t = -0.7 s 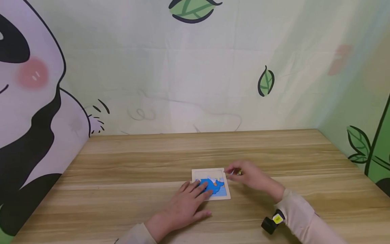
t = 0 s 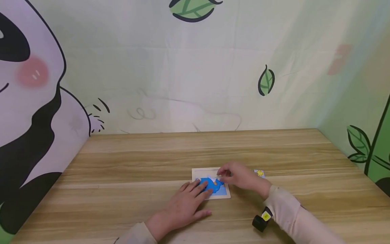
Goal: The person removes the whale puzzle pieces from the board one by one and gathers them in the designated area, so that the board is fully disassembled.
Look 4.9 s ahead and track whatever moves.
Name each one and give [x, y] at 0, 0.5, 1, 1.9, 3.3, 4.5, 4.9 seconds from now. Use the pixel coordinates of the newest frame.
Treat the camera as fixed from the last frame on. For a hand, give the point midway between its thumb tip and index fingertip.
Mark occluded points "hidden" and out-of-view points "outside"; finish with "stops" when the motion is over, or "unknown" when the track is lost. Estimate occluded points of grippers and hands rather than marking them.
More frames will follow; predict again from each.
whale tail puzzle piece: [219, 183] [219, 182] [219, 181] [220, 178] [239, 168] [256, 175] [259, 179]
right hand: [214, 173] [214, 174] [213, 173] [215, 170] [232, 161] [249, 167] [252, 171]

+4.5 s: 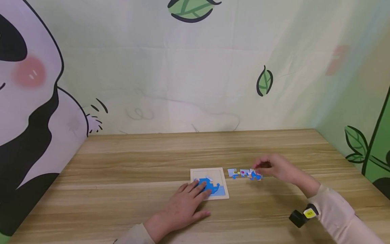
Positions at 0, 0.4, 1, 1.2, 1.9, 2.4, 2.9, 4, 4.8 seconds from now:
whale tail puzzle piece: [255, 175] [257, 179] [260, 184] [259, 185] stops
right hand: [247, 167] [250, 171] [252, 176] [251, 176] [250, 175] [251, 174] [250, 169] [229, 168] [213, 170]

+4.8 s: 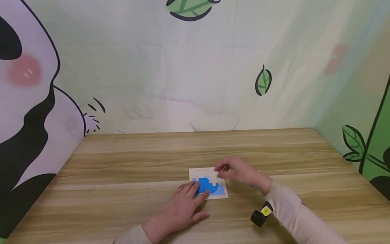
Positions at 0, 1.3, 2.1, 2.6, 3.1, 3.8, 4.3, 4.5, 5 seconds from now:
blue whale body puzzle piece: [207, 183] [207, 183] [207, 182] [207, 181] [210, 175] [220, 170] [227, 172] [230, 173] [237, 179]
right hand: [212, 169] [204, 173] [204, 171] [204, 170] [207, 165] [216, 160] [222, 161] [224, 163] [231, 168]

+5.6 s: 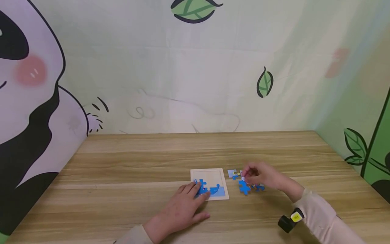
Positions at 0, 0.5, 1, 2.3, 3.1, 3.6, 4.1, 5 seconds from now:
left hand: [208, 196] [208, 196] [208, 197] [207, 196] [213, 202] stops
right hand: [238, 174] [240, 175] [240, 176] [238, 172] [225, 169] [215, 169] [207, 170] [199, 175]

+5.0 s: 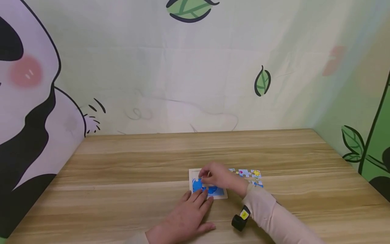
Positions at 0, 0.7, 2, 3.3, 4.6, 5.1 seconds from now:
whale head puzzle piece: [197, 184] [197, 184] [197, 183] [197, 184] [216, 171] [228, 174]
right hand: [197, 175] [197, 175] [196, 176] [197, 176] [215, 165] [225, 168]

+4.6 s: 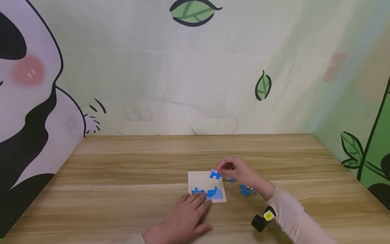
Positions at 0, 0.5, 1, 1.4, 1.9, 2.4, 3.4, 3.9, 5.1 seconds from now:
whale head puzzle piece: [215, 174] [227, 177] [232, 185] [232, 189] [232, 189] [232, 191] hidden hidden hidden
right hand: [214, 168] [224, 171] [228, 176] [227, 179] [227, 179] [226, 178] [214, 185] [214, 185] [216, 181]

